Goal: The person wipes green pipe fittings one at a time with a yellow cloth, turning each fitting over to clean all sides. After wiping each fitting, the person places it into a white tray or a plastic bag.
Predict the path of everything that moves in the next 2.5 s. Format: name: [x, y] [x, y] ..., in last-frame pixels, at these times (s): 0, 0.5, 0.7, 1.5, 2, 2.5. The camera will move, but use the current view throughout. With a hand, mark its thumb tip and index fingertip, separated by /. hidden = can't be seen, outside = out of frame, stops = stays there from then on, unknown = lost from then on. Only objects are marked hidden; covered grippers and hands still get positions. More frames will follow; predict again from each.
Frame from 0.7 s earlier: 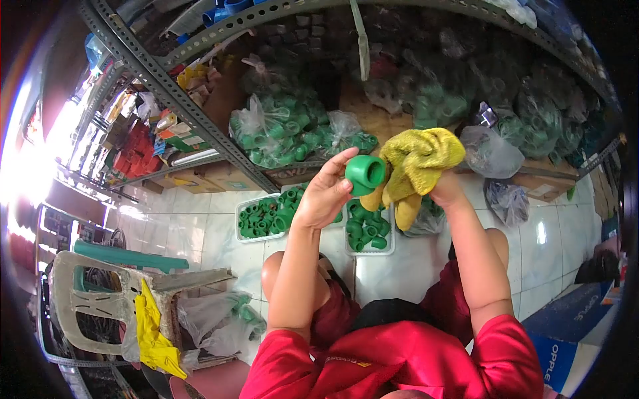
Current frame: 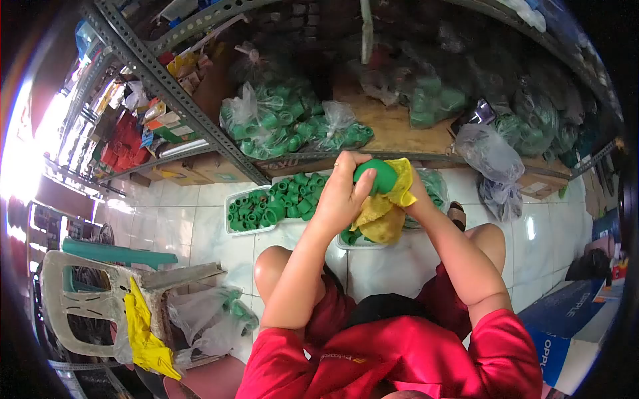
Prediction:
green pipe elbow fitting: [377, 176] [344, 154] [308, 138] [381, 178] [372, 158] [367, 174]
yellow cloth: [387, 204] [383, 187] [395, 166] [392, 200] [388, 176] [411, 194]
left hand: [371, 174]/[366, 160] [332, 160]/[328, 139] [293, 148]/[290, 131] [372, 179]/[371, 162] [360, 161]/[364, 155] [367, 174]/[361, 165]
right hand: [378, 182]/[375, 173] [383, 177]/[373, 165] [407, 164]/[394, 149] [386, 169]/[382, 155] [374, 180]/[378, 153] [425, 156]/[416, 154]

